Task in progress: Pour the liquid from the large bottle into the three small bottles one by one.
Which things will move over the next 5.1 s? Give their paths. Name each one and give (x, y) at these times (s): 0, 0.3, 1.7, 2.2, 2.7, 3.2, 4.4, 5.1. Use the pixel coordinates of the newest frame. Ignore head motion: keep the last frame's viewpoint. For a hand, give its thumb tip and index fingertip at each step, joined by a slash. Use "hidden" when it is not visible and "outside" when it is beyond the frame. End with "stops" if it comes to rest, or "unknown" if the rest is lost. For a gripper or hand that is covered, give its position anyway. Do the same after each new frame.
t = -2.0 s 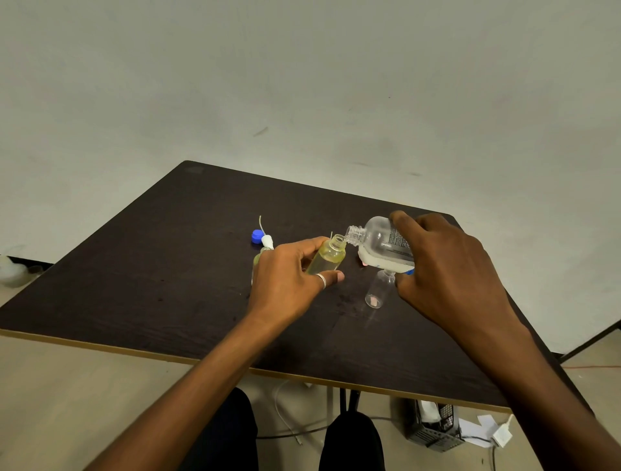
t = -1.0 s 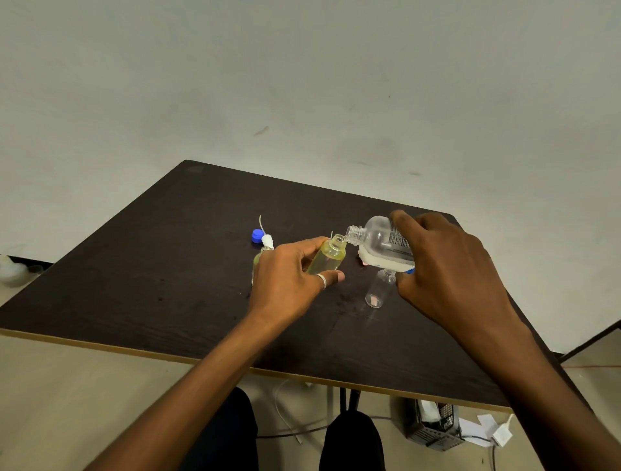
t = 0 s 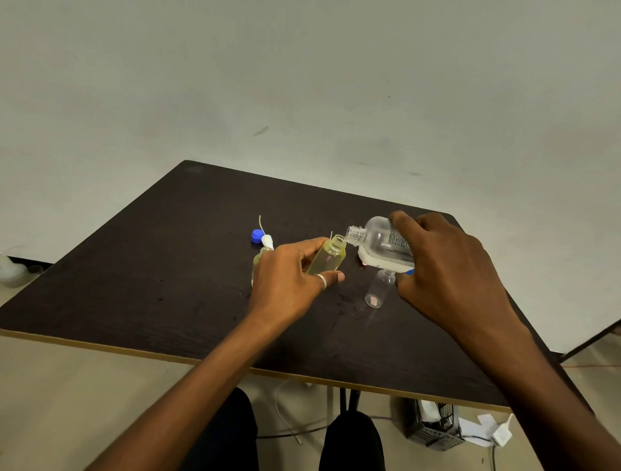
large clear bottle with blue and white label: (398, 245) (397, 244) (437, 272) (449, 267) (460, 263) (472, 259) (439, 262) (436, 265)
small yellow bottle: (327, 257) (327, 256) (337, 268) (332, 275) (352, 276) (352, 276) hidden hidden
small clear bottle: (379, 289) (379, 289) (379, 289) (379, 289) (379, 289) (379, 289) (367, 267) (366, 272)
left hand: (341, 272)/(330, 234) (341, 271)/(329, 234) (348, 279)/(334, 260) (342, 287)/(325, 264) (384, 285)/(355, 240) (401, 293)/(381, 264) (391, 282)/(381, 246) (392, 286)/(374, 246)
right hand: (396, 270)/(392, 214) (395, 271)/(392, 213) (416, 287)/(440, 246) (425, 281)/(450, 240) (436, 278)/(460, 233) (447, 273)/(474, 232) (426, 296)/(443, 232) (436, 298)/(443, 230)

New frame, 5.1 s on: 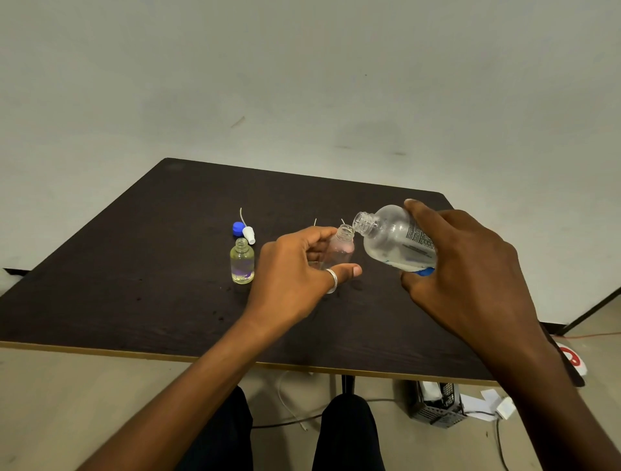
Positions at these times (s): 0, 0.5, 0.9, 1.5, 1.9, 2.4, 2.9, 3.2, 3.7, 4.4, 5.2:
right hand: (408, 277)/(411, 206) (407, 277)/(410, 207) (412, 277)/(412, 206) (419, 275)/(413, 205) (419, 275)/(413, 207) (422, 273)/(413, 205) (425, 270)/(413, 204) stops

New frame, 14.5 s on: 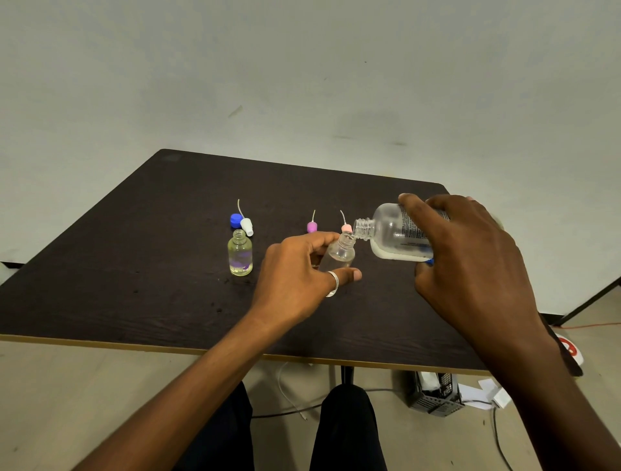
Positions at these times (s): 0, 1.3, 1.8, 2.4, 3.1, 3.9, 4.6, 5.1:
large clear bottle with blue and white label: (409, 232) (409, 232) (407, 233) (394, 253) (436, 251) (439, 252) (440, 252) (400, 255)
small clear bottle: (337, 257) (336, 258) (336, 256) (332, 254) (327, 263) (346, 262) stops
left hand: (361, 272)/(346, 235) (362, 271)/(348, 235) (362, 269)/(349, 236) (355, 262)/(346, 233) (349, 273)/(329, 239) (366, 265)/(351, 244) (370, 266)/(354, 245) (378, 267)/(346, 230)
right hand: (428, 262)/(413, 197) (429, 262)/(413, 197) (424, 263)/(410, 199) (375, 270)/(400, 230) (407, 260)/(439, 241) (411, 264)/(445, 244) (410, 263)/(444, 244) (427, 256)/(485, 228)

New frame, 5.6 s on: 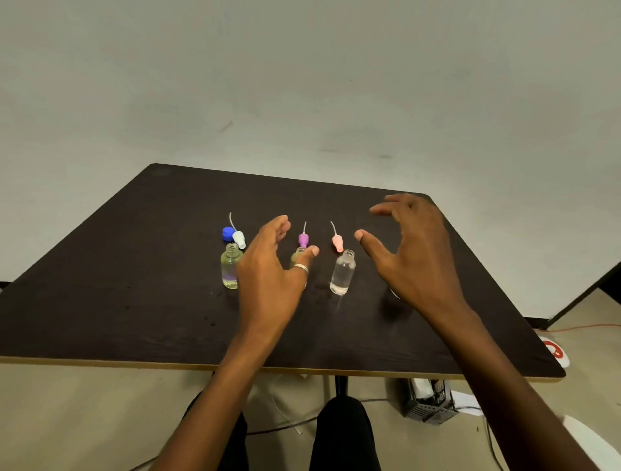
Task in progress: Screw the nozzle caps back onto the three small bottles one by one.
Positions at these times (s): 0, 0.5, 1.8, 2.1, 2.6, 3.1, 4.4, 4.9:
small yellowish bottle with purple patch: (231, 267) (231, 267) (249, 260) (256, 262) stops
white nozzle cap with tube: (239, 238) (239, 238) (280, 190) (279, 195) (265, 219) (260, 241) (260, 243) (260, 238)
left hand: (310, 251)/(278, 216) (249, 270)/(204, 243) (265, 265)/(246, 246) (274, 267)/(255, 246) (275, 270)/(256, 248) stops
right hand: (355, 234)/(368, 210) (246, 213)/(252, 207) (275, 197)/(274, 187) (277, 205)/(269, 194) (265, 228)/(255, 221) (261, 247)/(249, 244) (262, 247)/(248, 245) (238, 241)/(277, 243)

